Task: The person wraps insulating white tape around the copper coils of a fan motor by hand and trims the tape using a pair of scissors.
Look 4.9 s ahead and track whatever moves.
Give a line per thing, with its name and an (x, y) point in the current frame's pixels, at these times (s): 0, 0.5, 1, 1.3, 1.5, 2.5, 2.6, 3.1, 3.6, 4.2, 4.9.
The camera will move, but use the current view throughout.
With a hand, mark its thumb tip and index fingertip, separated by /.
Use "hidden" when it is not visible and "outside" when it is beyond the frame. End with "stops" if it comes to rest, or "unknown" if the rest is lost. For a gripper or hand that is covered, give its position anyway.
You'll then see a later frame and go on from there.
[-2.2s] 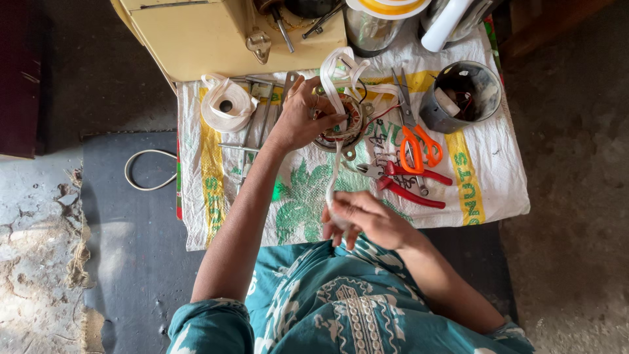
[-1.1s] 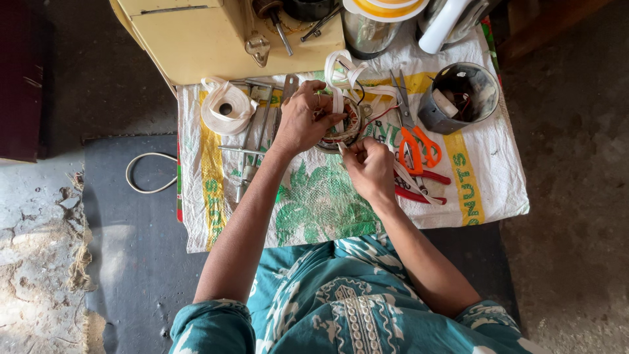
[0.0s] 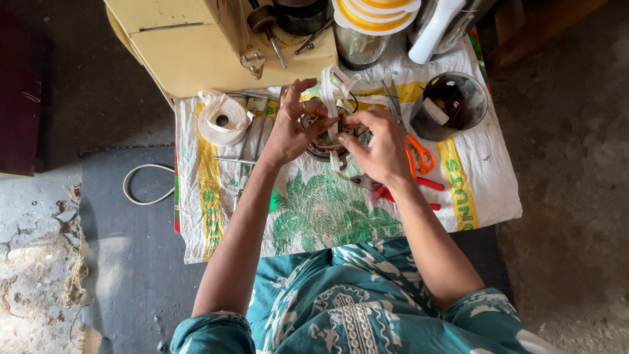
white tape strip: (332, 110) (329, 109) (330, 108) (331, 107) (331, 106) (345, 76) (340, 77) (335, 99) (327, 122) (331, 107) (333, 108)
left hand: (334, 125)/(326, 118) (331, 157)/(314, 121) (323, 148)/(323, 132) (324, 148)/(324, 137) (323, 147)/(323, 137) (323, 150)/(322, 138) (323, 150)/(323, 138) (324, 150)/(323, 136) (324, 148)/(321, 136) (325, 147)/(322, 135) (316, 156)/(301, 132)
right hand: (344, 134)/(353, 122) (330, 133)/(331, 125) (326, 127)/(330, 119) (325, 123)/(330, 117) (326, 117)/(329, 114) (356, 13)/(357, 21) (344, 35)/(352, 34) (330, 131)/(324, 122) (328, 110)/(328, 105) (331, 84)/(337, 82) (342, 99)/(343, 93)

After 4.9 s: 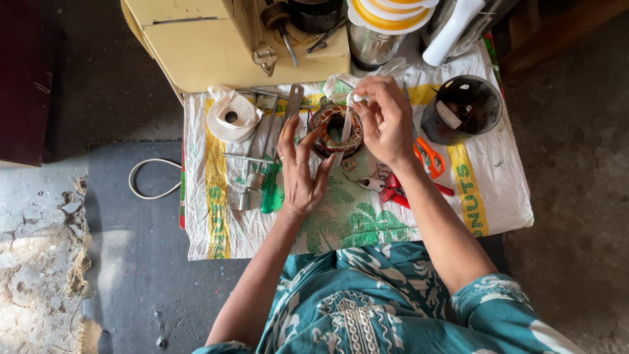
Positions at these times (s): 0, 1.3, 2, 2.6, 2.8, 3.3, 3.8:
white tape strip: (349, 110) (336, 158) (337, 159) (340, 128) (343, 129) (347, 133) (352, 131)
left hand: (329, 157)/(315, 133) (335, 175)/(334, 174) (334, 172)/(333, 179) (339, 156)/(341, 167) (337, 154)/(339, 165) (333, 145)/(335, 152) (324, 159)/(323, 159)
right hand: (358, 101)/(359, 95) (342, 140)/(337, 135) (341, 141)/(349, 138) (338, 117)/(347, 118) (343, 121)/(351, 121) (342, 136)/(347, 133) (349, 137)/(349, 128)

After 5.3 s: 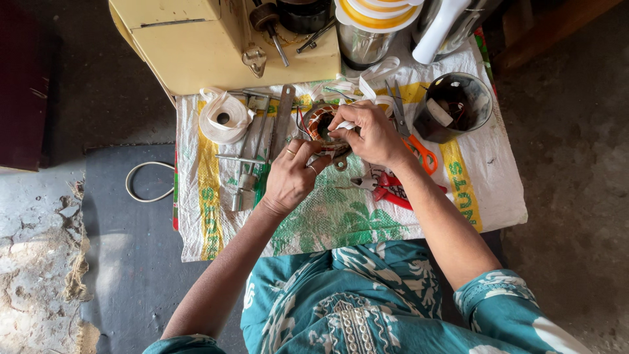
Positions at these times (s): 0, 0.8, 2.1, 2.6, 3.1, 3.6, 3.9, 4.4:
white tape strip: (338, 133) (345, 123) (352, 126) (353, 129) (365, 115) (363, 125) stops
left hand: (317, 170)/(329, 157) (327, 149)/(328, 145) (325, 142)/(328, 135) (324, 139)/(325, 134) (322, 140)/(329, 133) (330, 141)/(328, 132) (331, 140)/(328, 133) (322, 141)/(324, 136)
right hand: (332, 133)/(335, 127) (333, 129)/(338, 121) (335, 132)/(343, 129) (338, 130)/(345, 132) (340, 150)/(341, 154) (324, 165)/(326, 167) stops

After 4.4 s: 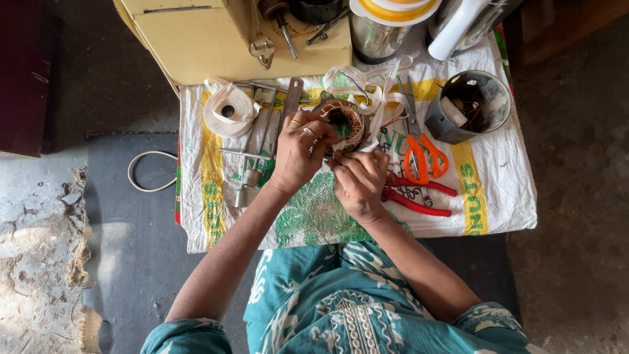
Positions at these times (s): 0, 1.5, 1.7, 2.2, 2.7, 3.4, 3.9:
white tape strip: (374, 123) (379, 121) (384, 110) (353, 117) (350, 119) (364, 115) (367, 118)
left hand: (328, 138)/(330, 133) (335, 149)/(339, 134) (333, 149)/(335, 139) (329, 165)/(336, 160) (327, 178)/(334, 171) (322, 123)/(322, 115) (330, 124)/(328, 119)
right hand: (333, 161)/(333, 164) (341, 161)/(340, 163) (349, 133)/(355, 137) (333, 114)/(344, 113) (333, 120)/(342, 118) (345, 124)/(345, 118) (354, 127)/(350, 122)

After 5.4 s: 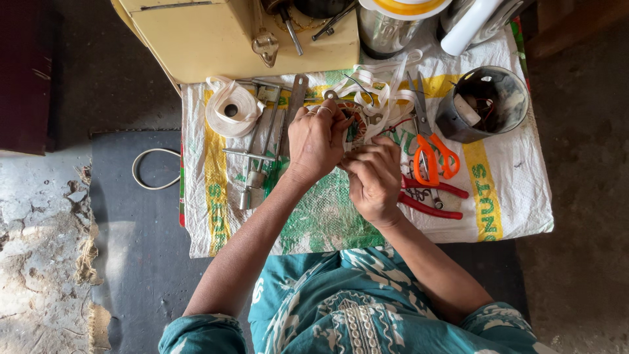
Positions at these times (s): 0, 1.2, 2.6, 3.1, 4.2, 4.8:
white tape strip: (377, 123) (364, 144) (358, 134) (381, 123) stops
left hand: (343, 118)/(336, 121) (336, 121)/(330, 124) (336, 119)/(331, 120) (342, 119)/(333, 120) (335, 119)/(331, 116) (343, 136)/(339, 104)
right hand: (349, 160)/(345, 164) (351, 141)/(354, 136) (354, 138)/(354, 135) (341, 152)/(343, 156) (338, 154)/(344, 160) (339, 154)/(345, 163)

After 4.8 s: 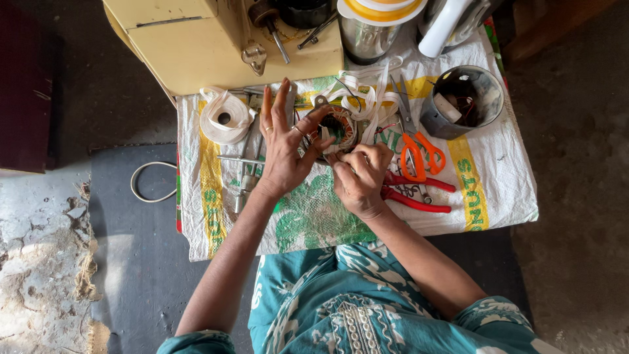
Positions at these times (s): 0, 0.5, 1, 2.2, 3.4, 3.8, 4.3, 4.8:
left hand: (333, 140)/(327, 110) (322, 148)/(324, 137) (322, 137)/(322, 136) (328, 133)/(324, 134) (331, 137)/(324, 136) (325, 145)/(325, 135) (329, 153)/(329, 147) (331, 170)/(326, 149)
right hand: (330, 158)/(336, 166) (332, 158)/(336, 162) (333, 159)/(336, 164) (336, 158)/(342, 167) (336, 160)/(341, 168) (327, 159)/(336, 162) (340, 151)/(335, 142) (337, 149)/(339, 151)

